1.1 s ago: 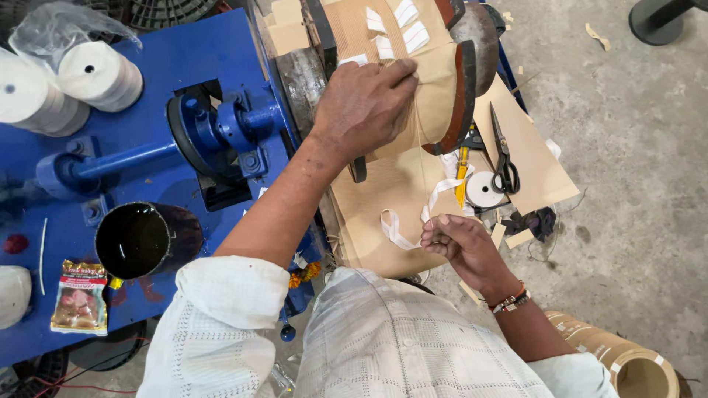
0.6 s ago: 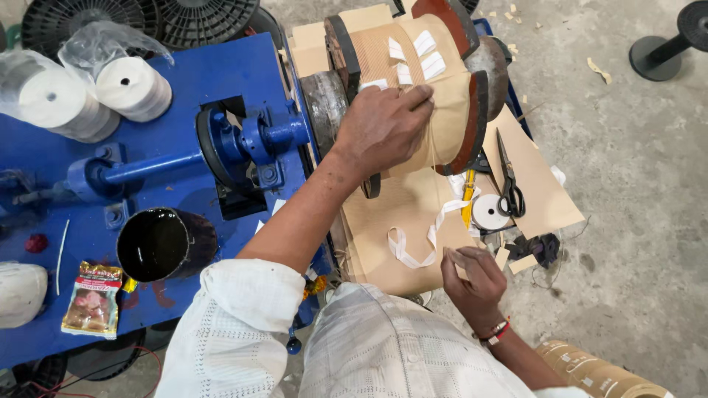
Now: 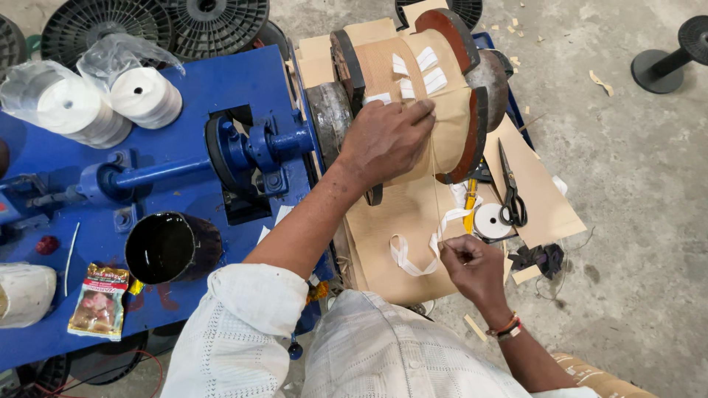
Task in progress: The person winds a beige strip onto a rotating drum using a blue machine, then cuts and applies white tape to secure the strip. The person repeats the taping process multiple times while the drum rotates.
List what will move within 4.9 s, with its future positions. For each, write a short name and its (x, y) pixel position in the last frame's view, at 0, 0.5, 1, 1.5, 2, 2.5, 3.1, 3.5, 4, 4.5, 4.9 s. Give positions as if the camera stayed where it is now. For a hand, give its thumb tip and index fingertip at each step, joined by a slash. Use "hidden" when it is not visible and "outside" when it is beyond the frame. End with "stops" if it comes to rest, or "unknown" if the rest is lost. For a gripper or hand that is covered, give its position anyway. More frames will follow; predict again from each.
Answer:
thin beige strip: (438, 210) (433, 207) (461, 209) (458, 212) (453, 212) (452, 187) (457, 94) (450, 115) (445, 130) (437, 186) (423, 209)
left hand: (419, 138)/(428, 118) (418, 156)/(430, 135) (419, 187)/(451, 170) (416, 187)/(433, 168) (420, 203)/(432, 182) (415, 141)/(419, 116) (418, 145)/(420, 120) (417, 145)/(420, 120) (422, 144)/(421, 119) (446, 116)/(432, 134) (428, 121)/(419, 123)
right hand: (444, 247)/(446, 250) (484, 207)/(488, 198) (427, 111)/(425, 82) (418, 99)/(418, 76) (454, 188)/(468, 166) (460, 158)/(455, 156) (469, 47)/(465, 46) (460, 73)/(457, 69) (447, 118)/(448, 117) (432, 185)/(441, 169) (420, 237)/(418, 228)

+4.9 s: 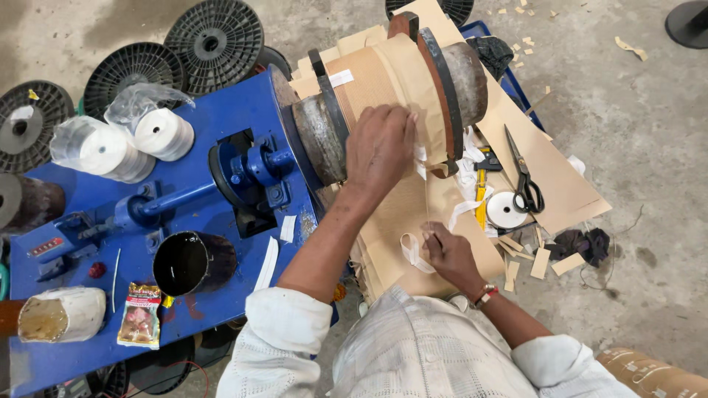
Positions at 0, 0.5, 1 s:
thin beige strip: (427, 205) (421, 209) (422, 187)
left hand: (408, 119)/(401, 121) (368, 75)/(371, 67) (382, 91)/(384, 81)
right hand: (427, 232)/(424, 224) (424, 249)/(419, 239) (425, 199)/(421, 193)

